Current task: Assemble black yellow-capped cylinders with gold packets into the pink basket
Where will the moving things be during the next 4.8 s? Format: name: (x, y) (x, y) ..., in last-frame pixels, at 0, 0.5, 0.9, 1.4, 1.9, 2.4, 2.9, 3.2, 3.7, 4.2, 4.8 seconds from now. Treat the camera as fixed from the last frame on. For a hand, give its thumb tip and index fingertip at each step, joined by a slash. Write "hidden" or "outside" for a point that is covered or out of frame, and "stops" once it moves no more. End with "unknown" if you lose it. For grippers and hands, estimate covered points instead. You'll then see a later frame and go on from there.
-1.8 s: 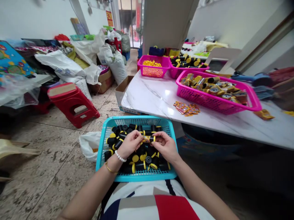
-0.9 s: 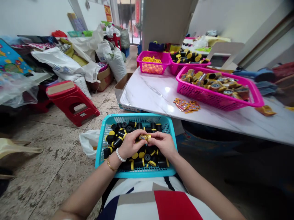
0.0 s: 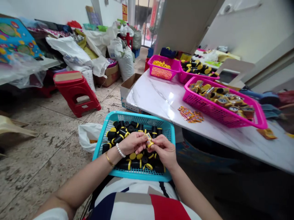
left hand: (150, 136)/(148, 142) (147, 134)/(145, 142) (147, 135)/(146, 142) (148, 137)/(147, 145) (149, 138)/(147, 145) (148, 134)/(145, 138) (151, 139)/(150, 135) (151, 141)/(152, 134) (149, 135)/(148, 140) (149, 137)/(145, 140) (148, 135)/(146, 142)
right hand: (152, 145)/(152, 142) (149, 145)/(148, 141) (150, 147)/(148, 143) (149, 149)/(146, 149) (149, 146)/(148, 141) (148, 146)/(152, 137) (150, 139)/(151, 139) (153, 137)/(151, 138) (153, 141)/(152, 139) (150, 146)/(149, 144) (150, 146)/(149, 144)

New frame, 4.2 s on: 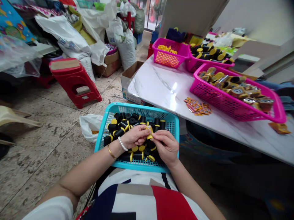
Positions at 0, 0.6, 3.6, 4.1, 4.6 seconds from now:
right hand: (153, 139)/(152, 137) (153, 139)/(153, 137) (226, 78)/(236, 73) (227, 79)/(242, 66) (228, 66)/(234, 58)

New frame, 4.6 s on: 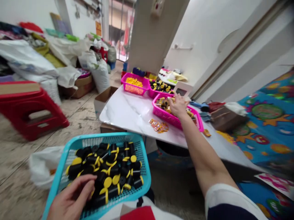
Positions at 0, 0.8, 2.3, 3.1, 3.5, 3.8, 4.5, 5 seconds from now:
black yellow-capped cylinder: hidden hidden hidden hidden hidden hidden (99, 203) (110, 179)
gold printed packet sleeve: hidden (159, 133) (120, 161) (109, 176) (106, 175) (106, 178) (90, 179) (97, 177)
gold printed packet sleeve: hidden hidden (121, 160) (113, 164) (112, 165) (111, 165) (108, 165) (108, 165)
left hand: (89, 186)/(88, 180) (84, 177)/(83, 165) (107, 182)/(111, 176) (99, 176)/(100, 182) (101, 181)/(104, 181) (103, 183)/(105, 180) (87, 179)/(87, 179) (95, 177)/(94, 181)
right hand: (167, 101)/(169, 96) (155, 136)/(154, 134) (120, 154)/(120, 157) (111, 171)/(114, 179) (112, 172)/(114, 180) (110, 177)/(112, 184) (100, 206)/(99, 197) (112, 181)/(110, 174)

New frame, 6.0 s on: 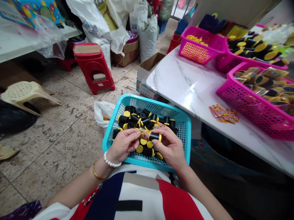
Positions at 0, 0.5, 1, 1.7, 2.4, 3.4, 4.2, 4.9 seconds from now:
black yellow-capped cylinder: (155, 137) (157, 137) (157, 135) (152, 140) (151, 140) (153, 140) (164, 142) (176, 148)
gold printed packet sleeve: (144, 134) (144, 133) (146, 132) (142, 134) (148, 139) (151, 138) (163, 140) (175, 146)
left hand: (142, 132)/(144, 136) (143, 130)/(142, 132) (144, 130)/(143, 132) (148, 139)/(148, 134) (155, 140)/(154, 136) (152, 139)/(151, 137) (170, 154)/(164, 142) (180, 144)/(168, 145)
right hand: (154, 139)/(152, 133) (158, 139)/(158, 133) (158, 137)/(157, 131) (154, 145)/(152, 134) (155, 147)/(156, 139) (158, 141)/(159, 137) (163, 153)/(165, 145) (180, 152)/(176, 142)

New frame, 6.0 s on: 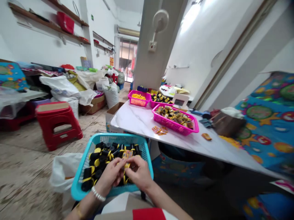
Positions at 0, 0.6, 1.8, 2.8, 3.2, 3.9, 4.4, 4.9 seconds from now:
black yellow-capped cylinder: (127, 165) (170, 114) hidden hidden hidden hidden hidden hidden
gold printed packet sleeve: (127, 164) (170, 114) hidden hidden hidden hidden hidden hidden
gold printed packet sleeve: (127, 155) (127, 155) (128, 156) (128, 155) (122, 156) (114, 161) (105, 158) (111, 159)
black yellow-capped cylinder: hidden hidden hidden hidden hidden hidden (110, 174) (119, 157)
gold printed packet sleeve: hidden hidden hidden (127, 151) (121, 157) (117, 157) (122, 153) (122, 153)
left hand: (127, 158)/(125, 166) (120, 171)/(119, 175) (117, 162)/(116, 163) (115, 158)/(116, 161) (114, 157)/(115, 160) (111, 159)/(112, 162) (102, 155)/(103, 157) (109, 156)/(108, 158)
right hand: (128, 169)/(126, 163) (167, 113)/(167, 111) (129, 152)/(131, 151) (130, 147)/(130, 149) (124, 152)/(125, 157) (117, 163)/(117, 164) (108, 178)/(108, 171) (122, 155)/(121, 153)

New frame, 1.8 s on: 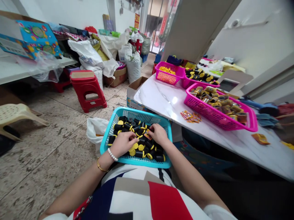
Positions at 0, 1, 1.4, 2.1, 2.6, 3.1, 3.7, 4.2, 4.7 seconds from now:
gold printed packet sleeve: (148, 134) (149, 135) (144, 136) (136, 138) (128, 133) (133, 135) (135, 136) (133, 139) (141, 135)
black yellow-capped cylinder: hidden hidden hidden hidden (132, 148) (142, 136) (142, 137) (139, 140) (144, 137)
gold printed packet sleeve: hidden (151, 132) (147, 137) (143, 136) (149, 134) stops
left hand: (139, 139)/(138, 139) (138, 136)/(138, 139) (137, 135)/(138, 138) (135, 136)/(134, 138) (126, 131)/(126, 131) (132, 132)/(131, 134) (134, 133)/(134, 135) (139, 142)/(139, 137) (145, 139)/(146, 133)
right hand: (150, 132)/(151, 130) (153, 128)/(152, 130) (148, 132)/(147, 137) (140, 140)/(139, 141) (130, 151)/(129, 144) (146, 135)/(144, 132) (143, 138)/(143, 134) (142, 144)/(141, 135) (146, 142)/(146, 134)

